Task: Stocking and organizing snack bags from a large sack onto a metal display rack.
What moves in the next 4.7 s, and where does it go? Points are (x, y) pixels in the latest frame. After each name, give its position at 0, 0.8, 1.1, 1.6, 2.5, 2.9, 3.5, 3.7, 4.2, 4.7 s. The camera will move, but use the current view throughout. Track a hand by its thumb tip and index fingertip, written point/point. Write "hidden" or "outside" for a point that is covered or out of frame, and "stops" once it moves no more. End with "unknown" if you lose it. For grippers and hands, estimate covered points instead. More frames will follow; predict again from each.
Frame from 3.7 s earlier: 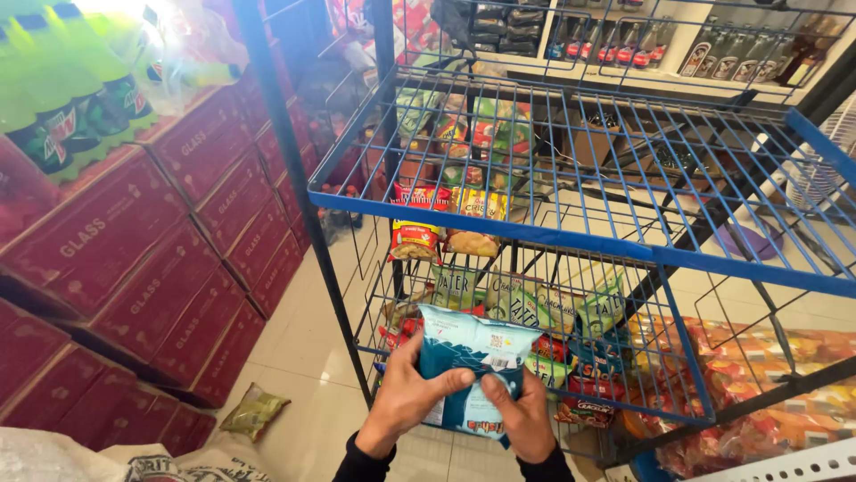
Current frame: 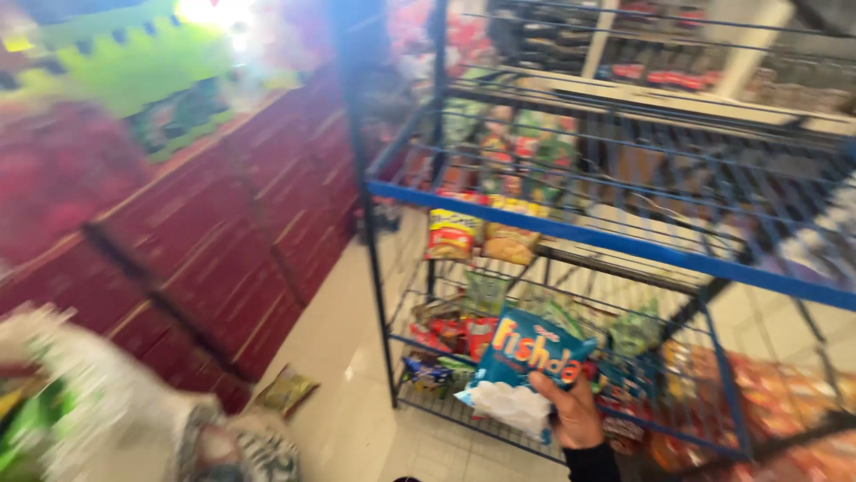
teal Fishda snack bag: (524, 371) (447, 447) outside outside (470, 477) (470, 477) hidden hidden hidden hidden
pale yellow Oishi Cracklings bag: hidden (333, 330) (368, 345) (463, 378) (488, 340) (503, 339) (520, 301) (519, 272) (518, 246) (517, 240)
left hand: (57, 395)/(38, 329) (298, 330)/(303, 302) (339, 357)/(331, 321) (406, 383)/(426, 387) (487, 352)/(480, 314) (497, 359)/(500, 331) (499, 311)/(500, 290) (502, 280)/(501, 271) (498, 257)/(495, 249) (494, 256)/(494, 250)
right hand: (535, 378)/(536, 349) (457, 442)/(456, 423) (453, 450)/(457, 425) (476, 397)/(439, 412) (499, 365)/(498, 336) (518, 339)/(516, 323) (529, 310)/(527, 301) (534, 273)/(533, 264) (529, 256)/(541, 242) (533, 256)/(545, 241)

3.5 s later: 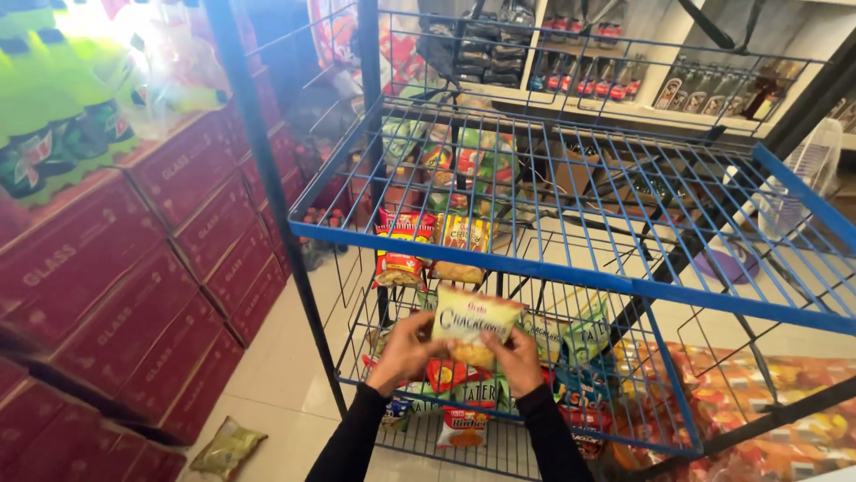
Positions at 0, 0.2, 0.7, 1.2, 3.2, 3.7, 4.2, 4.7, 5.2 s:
teal Fishda snack bag: hidden hidden hidden hidden hidden hidden (472, 470) (530, 401) (548, 387)
pale yellow Oishi Cracklings bag: (475, 327) (471, 294) (468, 266) (466, 260) (468, 269) stops
left hand: (454, 343)/(452, 318) (454, 306)/(452, 295) (448, 279)/(444, 271) (443, 279)/(443, 272) unknown
right hand: (485, 335)/(482, 325) (486, 294)/(484, 283) (480, 273)/(490, 256) (484, 273)/(494, 255) unknown

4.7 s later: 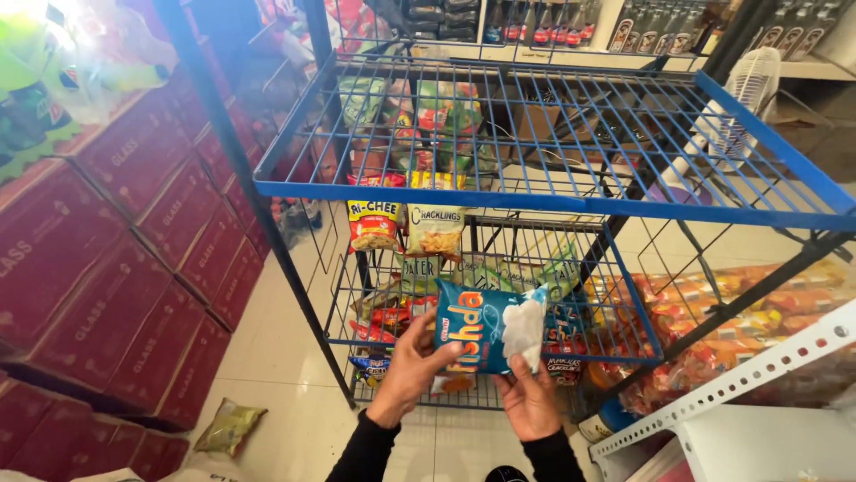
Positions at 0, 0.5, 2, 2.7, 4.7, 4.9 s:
teal Fishda snack bag: (490, 328) (503, 312) (493, 203) (494, 204) (498, 214) (498, 214)
left hand: (456, 344)/(449, 309) (492, 302)/(480, 258) (494, 239)/(479, 212) (490, 240)/(484, 221) unknown
right hand: (519, 360)/(520, 341) (513, 320)/(517, 293) (506, 212)/(509, 201) (506, 219)/(515, 204) (354, 481)/(345, 476) outside/(298, 481)

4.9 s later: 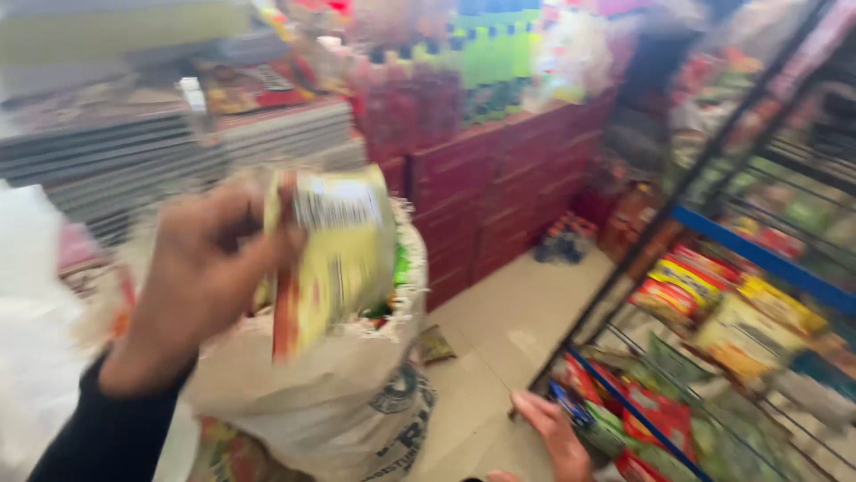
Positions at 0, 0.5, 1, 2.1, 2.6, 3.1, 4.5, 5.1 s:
pale yellow Oishi Cracklings bag: (332, 254) (617, 452) (704, 429) (758, 406) (731, 377) (727, 332) (736, 327) (725, 338)
left hand: (294, 242)/(294, 240) (553, 443)/(537, 401) (689, 423)/(688, 392) (709, 418)/(713, 400) (689, 382)/(695, 364) (690, 339)/(696, 316) (676, 339)/(677, 314) (593, 406)/(602, 387)
right hand: (498, 465)/(520, 405) (563, 475)/(601, 418) (685, 445)/(690, 427) (761, 414)/(757, 400) (707, 401)/(713, 389) (718, 358)/(731, 349) (720, 359)/(748, 350) (605, 393)/(609, 382)

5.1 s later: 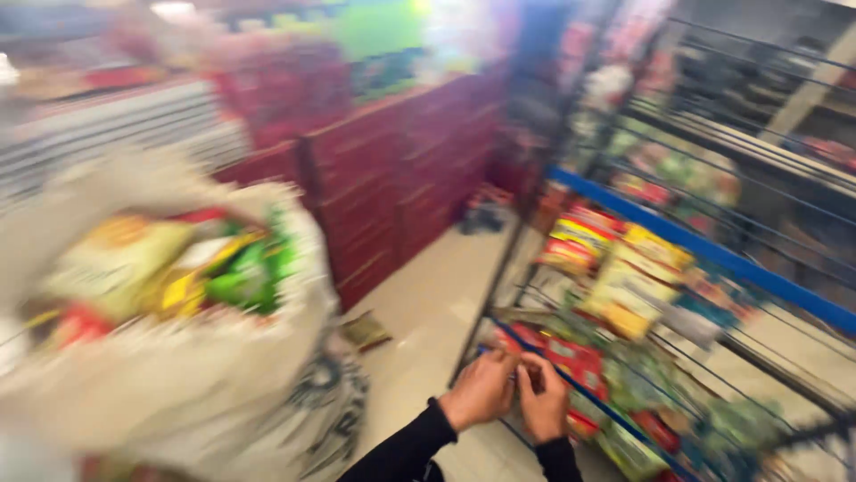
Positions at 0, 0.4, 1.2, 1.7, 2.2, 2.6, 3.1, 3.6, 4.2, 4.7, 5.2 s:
pale yellow Oishi Cracklings bag: (118, 264) (118, 264) (115, 302) (96, 254) (347, 307) (406, 351) (453, 353) (431, 373) (441, 373) (563, 388) (711, 398)
gold Patata snack bag: (201, 272) (201, 272) (201, 272) (201, 272) (201, 272) (201, 272) (201, 272) (193, 286) (162, 262) (430, 354) (592, 370)
left hand: (509, 379)/(516, 361) (177, 416)/(197, 377) (41, 310)/(36, 269) (90, 265)/(9, 148) (312, 329)/(270, 258) (390, 370)/(388, 344) (309, 437)/(299, 381) (152, 346)/(134, 322) (91, 276)/(90, 270) (389, 355)/(402, 328) (580, 341)/(590, 352)
right hand: (522, 365)/(525, 355) (315, 370)/(308, 351) (112, 278)/(116, 264) (129, 261)/(117, 206) (374, 334)/(374, 291) (433, 354)/(455, 294) (436, 378)/(433, 339) (410, 401)/(409, 369) (436, 396)/(429, 365) (577, 400)/(580, 371) (726, 405)/(739, 389)

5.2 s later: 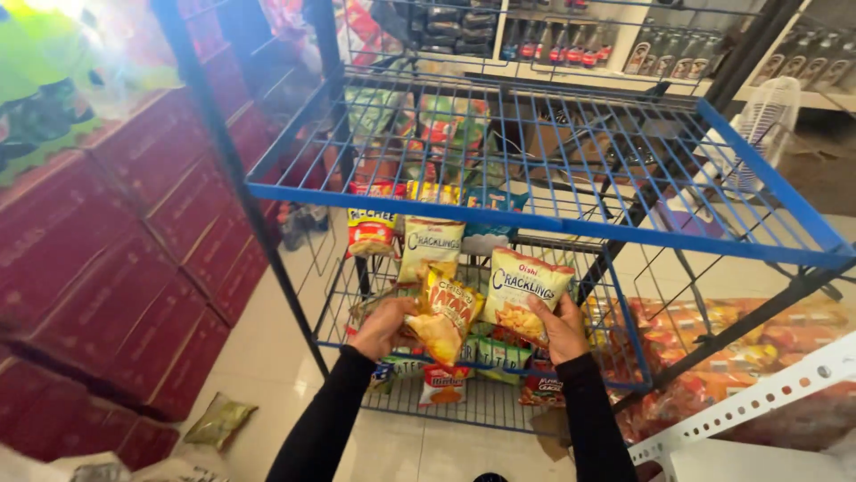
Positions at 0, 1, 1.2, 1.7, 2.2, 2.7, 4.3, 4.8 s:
pale yellow Oishi Cracklings bag: (526, 295) (513, 291) (514, 275) (510, 268) (500, 253) (494, 248) (487, 249) (487, 249)
left hand: (413, 305)/(425, 309) (457, 411)/(456, 406) (475, 329)/(465, 327) (493, 284)/(478, 272) (480, 281)/(476, 272) (482, 283)/(477, 263) unknown
right hand: (532, 299)/(536, 280) (525, 291)/(522, 273) (528, 279)/(527, 260) (531, 252)/(530, 243) (514, 242)/(512, 238) (512, 239)/(519, 230) unknown

